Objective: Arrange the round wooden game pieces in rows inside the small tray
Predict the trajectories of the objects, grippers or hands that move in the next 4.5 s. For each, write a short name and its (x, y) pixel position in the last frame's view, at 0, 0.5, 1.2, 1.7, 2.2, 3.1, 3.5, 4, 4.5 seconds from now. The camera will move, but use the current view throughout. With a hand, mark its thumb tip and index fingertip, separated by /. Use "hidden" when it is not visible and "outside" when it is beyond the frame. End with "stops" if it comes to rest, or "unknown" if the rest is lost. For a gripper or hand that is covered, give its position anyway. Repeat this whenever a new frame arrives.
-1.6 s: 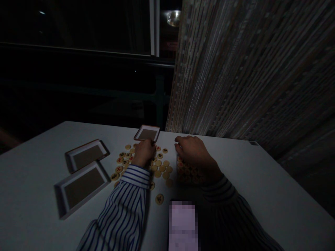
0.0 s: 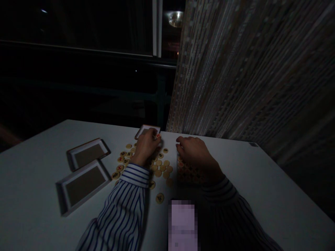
round wooden game piece with red character: (158, 137) (162, 133) (171, 134) (183, 141) (187, 143) (192, 146) (194, 149) stops
left hand: (159, 136)/(157, 133) (164, 134)/(162, 129) (172, 135)/(171, 128) (185, 144)/(186, 136) (189, 147)/(191, 137) (196, 148)/(193, 145) (195, 147)/(193, 147) stops
right hand: (179, 145)/(178, 142) (180, 143)/(179, 141) (188, 141)/(188, 143) (198, 144)/(196, 145) (194, 146)/(190, 145) (198, 146)/(193, 146) (199, 148)/(194, 149) (197, 151)/(193, 148) (196, 152)/(193, 147)

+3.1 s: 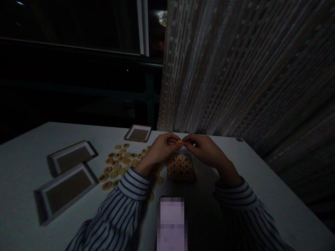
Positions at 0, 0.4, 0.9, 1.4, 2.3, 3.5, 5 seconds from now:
round wooden game piece with red character: (180, 143) (182, 146) (181, 147) (182, 146) (186, 149) hidden hidden
left hand: (184, 145)/(181, 142) (183, 144)/(182, 145) (181, 145)/(184, 145) (181, 145)/(182, 144) (175, 144)/(177, 142) (170, 150)/(170, 151) (168, 153)/(169, 155)
right hand: (185, 143)/(181, 144) (187, 145)/(183, 146) (185, 148)/(182, 145) (184, 148)/(181, 144) (187, 152)/(186, 148) (190, 157)/(190, 155) (189, 157)/(190, 155)

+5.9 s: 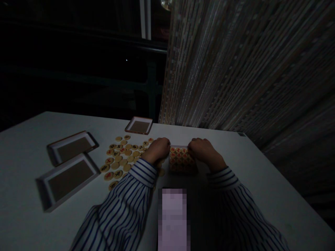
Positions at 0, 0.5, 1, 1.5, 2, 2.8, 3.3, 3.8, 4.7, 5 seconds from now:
right hand: (190, 149)/(191, 149) (195, 147)/(193, 147) (192, 149)/(190, 150) (193, 149)/(191, 150) (192, 149)/(192, 150) (192, 149)/(191, 149) (196, 152)/(193, 151) (195, 154)/(193, 154) (195, 158)/(193, 158) (195, 159)/(194, 158)

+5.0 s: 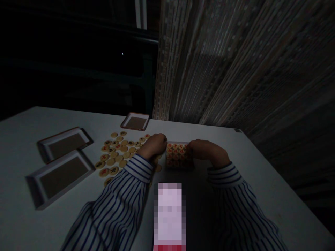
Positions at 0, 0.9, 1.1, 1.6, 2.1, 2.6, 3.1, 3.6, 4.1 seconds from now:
left hand: (167, 143)/(167, 144) (167, 142)/(167, 143) (167, 140)/(167, 141) (167, 145)/(167, 146) (163, 168)/(166, 165) (166, 171)/(168, 168) (165, 171)/(168, 168) (166, 172)/(168, 171) (166, 172)/(170, 171)
right hand: (192, 154)/(191, 154) (192, 148)/(191, 149) (194, 143)/(194, 144) (201, 162)/(198, 161) (197, 171)/(192, 165) (197, 173)/(191, 167) (197, 174)/(191, 168) (198, 171)/(191, 165) (196, 169)/(192, 169)

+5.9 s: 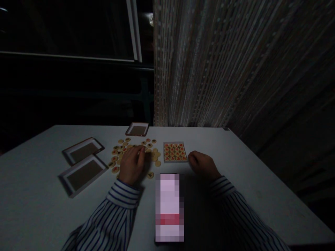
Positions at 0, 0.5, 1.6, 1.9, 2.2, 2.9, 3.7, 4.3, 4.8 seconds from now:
round wooden game piece with dark character: (151, 175) (151, 175) (151, 175) (151, 174) (152, 174) (152, 167) (170, 153) stops
left hand: (144, 151)/(145, 149) (135, 160)/(137, 158) (151, 181)/(153, 171) (151, 179)/(153, 172) (151, 177)/(153, 168) (156, 171)/(155, 163) (173, 157)/(169, 152) (170, 155)/(170, 149) (172, 156)/(172, 152)
right hand: (190, 157)/(189, 158) (191, 157)/(189, 158) (182, 165)/(181, 167) (182, 167)/(181, 169) (180, 169)/(180, 171) (179, 169)/(179, 171) (184, 162)/(182, 164) (173, 157)/(170, 153) (174, 160)/(170, 153)

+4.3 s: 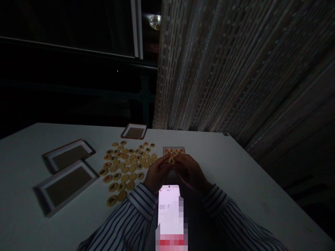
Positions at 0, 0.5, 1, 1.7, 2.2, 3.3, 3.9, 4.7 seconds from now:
round wooden game piece with dark character: (172, 160) (174, 163) (182, 160) (187, 160) (186, 163) stops
left hand: (173, 164)/(171, 156) (175, 165)/(174, 160) (168, 167)/(170, 164) (165, 172)/(169, 167) stops
right hand: (176, 167)/(172, 162) (176, 170)/(172, 161) (182, 164)/(181, 156) (188, 163)/(186, 157) (187, 166)/(185, 161) stops

